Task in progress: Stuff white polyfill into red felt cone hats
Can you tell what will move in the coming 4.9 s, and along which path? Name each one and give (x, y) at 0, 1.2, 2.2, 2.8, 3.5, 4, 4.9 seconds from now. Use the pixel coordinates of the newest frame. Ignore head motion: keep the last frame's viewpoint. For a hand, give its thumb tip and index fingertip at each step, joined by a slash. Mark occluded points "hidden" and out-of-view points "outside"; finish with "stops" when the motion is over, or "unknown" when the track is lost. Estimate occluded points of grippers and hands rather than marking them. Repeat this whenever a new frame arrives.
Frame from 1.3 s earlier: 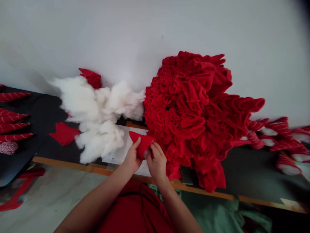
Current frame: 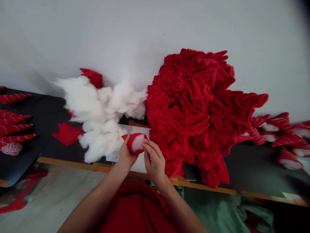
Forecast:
red felt cone hat with white stuffing: (136, 142) (143, 137) (146, 139) (146, 142) (148, 143) (146, 144) (141, 144)
left hand: (131, 134)/(138, 135) (143, 138)/(136, 134) (144, 145)/(140, 135) (143, 142)/(141, 139) (141, 146)/(141, 140) (138, 145)/(140, 139) (134, 134)/(142, 137)
right hand: (146, 150)/(139, 143) (151, 141)/(151, 139) (153, 143)/(153, 137) (152, 144)/(152, 139) (153, 147)/(153, 143) (154, 146)/(154, 141) (149, 147)/(151, 140)

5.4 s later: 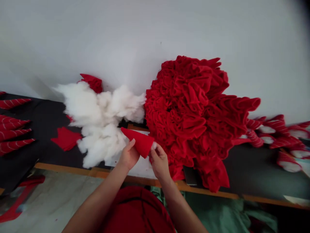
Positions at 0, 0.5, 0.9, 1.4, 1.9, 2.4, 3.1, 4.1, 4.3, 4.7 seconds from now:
red felt cone hat with white stuffing: (140, 142) (135, 143) (136, 144) (136, 143) (138, 144) (134, 147) (129, 151) (134, 153) (137, 156) (137, 156)
left hand: (137, 139)/(138, 135) (130, 138)/(136, 134) (133, 142)/(136, 132) (136, 145)/(138, 132) (140, 149)/(135, 133) (135, 149)/(134, 136) (124, 145)/(132, 140) (135, 163)/(127, 152) (133, 164)/(130, 159) (134, 164)/(127, 156)
right hand: (151, 148)/(149, 143) (145, 156)/(141, 150) (142, 156)/(136, 146) (142, 156)/(137, 142) (146, 157)/(137, 147) (143, 160)/(139, 146) (142, 160)/(139, 154) (144, 165)/(142, 160) (146, 164)/(145, 157) (145, 165)/(147, 157)

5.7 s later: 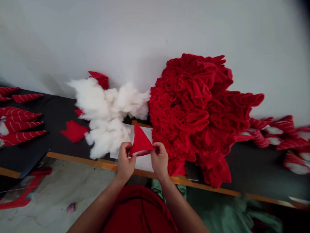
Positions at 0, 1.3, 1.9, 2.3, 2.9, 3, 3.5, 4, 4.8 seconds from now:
red felt cone hat with white stuffing: (141, 142) (146, 138) (147, 140) (146, 141) (148, 142) (148, 141) (136, 139) (137, 136) (151, 138)
left hand: (133, 153)/(132, 146) (139, 146)/(139, 142) (139, 143)/(137, 141) (139, 144)/(137, 141) (136, 140)/(134, 138) (130, 138)/(132, 138) (131, 132)/(130, 126) (138, 134)/(131, 124) (154, 139)/(148, 124)
right hand: (151, 149)/(151, 146) (150, 147)/(151, 139) (154, 144)/(154, 140) (155, 142)/(155, 139) (155, 142)/(156, 141) (156, 141)/(156, 139) (150, 144)/(151, 139) (152, 144)/(151, 138) (158, 146)/(158, 139)

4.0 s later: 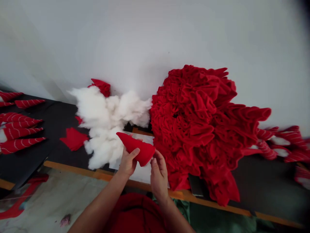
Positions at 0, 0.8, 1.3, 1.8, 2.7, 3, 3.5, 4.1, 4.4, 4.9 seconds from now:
red felt cone hat with white stuffing: (139, 149) (153, 151) (161, 159) (172, 164) (190, 168) (187, 168) (184, 170) (179, 165) (177, 165) (174, 164)
left hand: (140, 148)/(132, 135) (156, 154)/(150, 135) (165, 163)/(161, 143) (177, 169)/(169, 149) (198, 171)/(184, 150) (196, 172)/(181, 150) (192, 175)/(177, 152) (183, 168)/(171, 148) (181, 170)/(170, 148) (180, 168)/(169, 148)
right hand: (153, 158)/(153, 151) (160, 160)/(160, 153) unknown

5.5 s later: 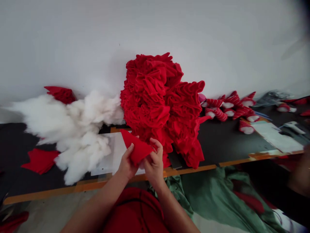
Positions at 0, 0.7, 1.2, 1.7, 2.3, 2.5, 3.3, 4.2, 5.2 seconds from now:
left hand: (134, 143)/(138, 138) (140, 150)/(137, 137) (137, 148)/(136, 138) (138, 148)/(137, 137) (138, 147)/(136, 136) (138, 147)/(136, 136) (136, 146)/(134, 136) stops
right hand: (144, 153)/(142, 147) (143, 153)/(144, 146) (146, 153)/(142, 149) (143, 152)/(146, 145) (142, 151)/(144, 144) (141, 153)/(143, 145) (142, 153)/(142, 145) (146, 153)/(147, 146) (138, 156)/(138, 141)

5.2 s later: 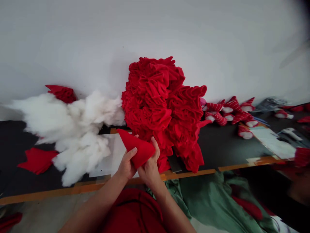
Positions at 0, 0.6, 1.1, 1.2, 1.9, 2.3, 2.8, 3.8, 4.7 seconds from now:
left hand: (137, 148)/(137, 137) (128, 140)/(136, 141) (131, 143)/(135, 141) (130, 142)/(135, 142) (135, 156)/(129, 148) (132, 158)/(133, 151) (134, 154)/(133, 145) (129, 154)/(131, 147) (132, 151)/(128, 145)
right hand: (139, 158)/(139, 144) (143, 161)/(140, 154) (143, 158)/(140, 151) (142, 160)/(136, 160) (140, 159)/(137, 155) (142, 156)/(138, 147) (142, 155)/(140, 147) (147, 153)/(143, 145) (145, 153)/(145, 147)

